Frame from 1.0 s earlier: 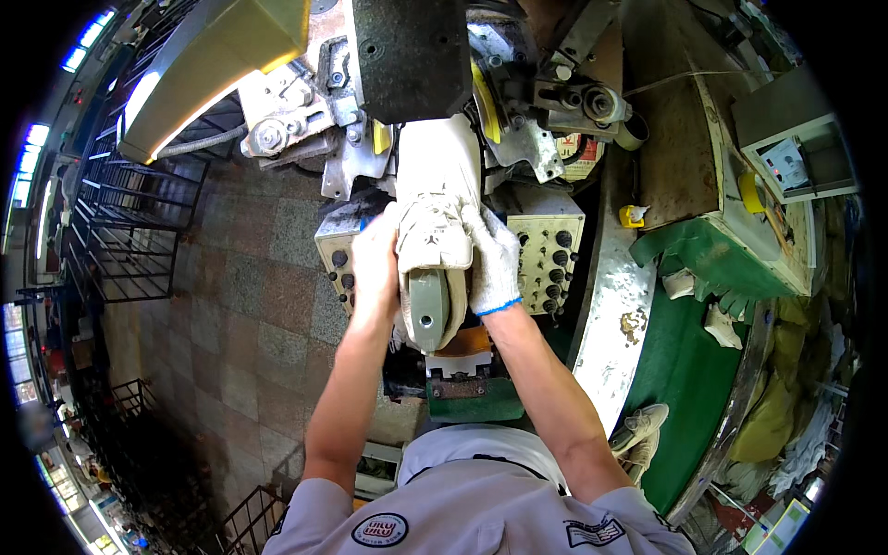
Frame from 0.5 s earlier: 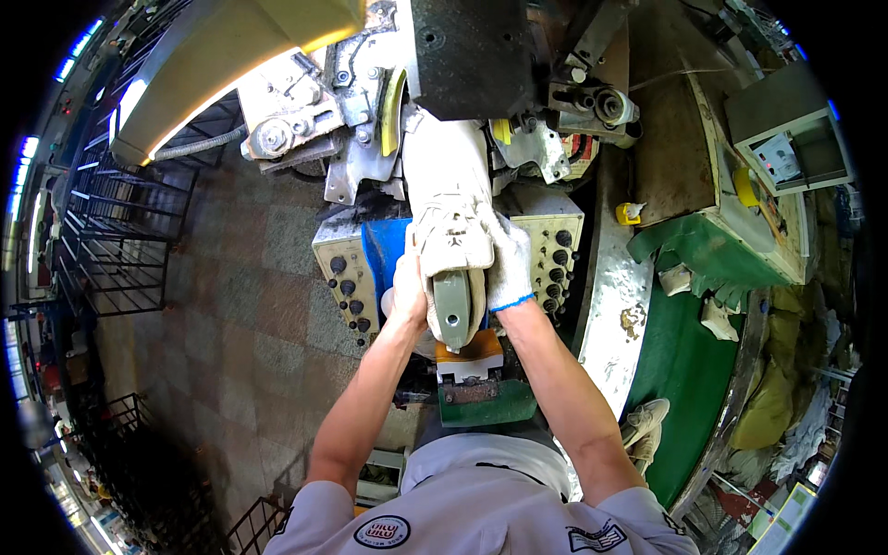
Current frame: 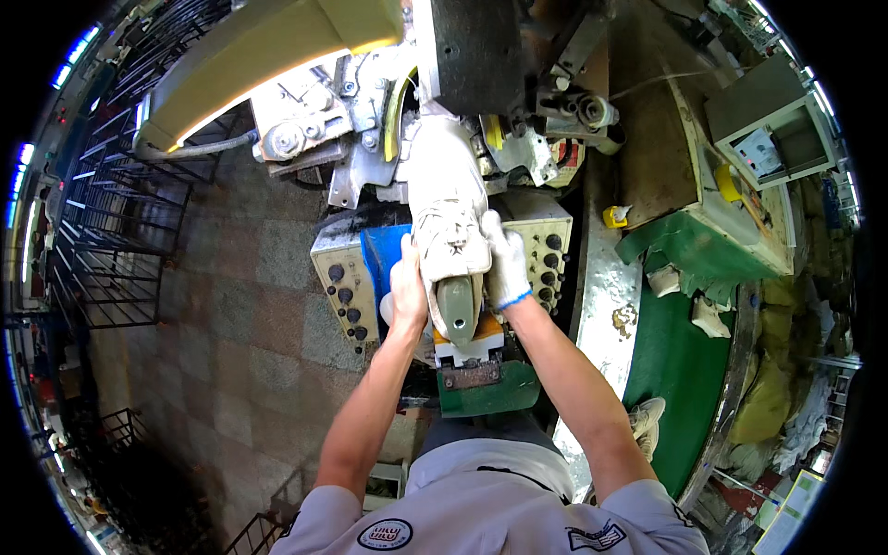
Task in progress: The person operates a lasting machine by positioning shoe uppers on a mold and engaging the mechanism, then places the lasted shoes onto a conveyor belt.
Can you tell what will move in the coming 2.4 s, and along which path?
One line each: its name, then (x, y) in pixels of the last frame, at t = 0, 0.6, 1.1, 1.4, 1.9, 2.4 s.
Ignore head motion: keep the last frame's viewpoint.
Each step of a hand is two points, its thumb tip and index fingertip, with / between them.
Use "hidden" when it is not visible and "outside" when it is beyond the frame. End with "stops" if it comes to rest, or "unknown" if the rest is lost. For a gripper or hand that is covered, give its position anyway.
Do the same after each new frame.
white lasted shoe with pale insole: (387, 309) (387, 309) (408, 361) (451, 495) (647, 411) (649, 425)
left hand: (406, 244)/(433, 247) (433, 344)/(391, 340) (427, 344)/(398, 335) (420, 420)/(395, 381) (439, 297)/(377, 271) (477, 274)/(436, 246)
right hand: (488, 213)/(469, 225) (586, 310)/(575, 298) (585, 315)/(573, 302) (555, 400)/(506, 316) (648, 363)/(633, 358) (577, 345)/(583, 322)

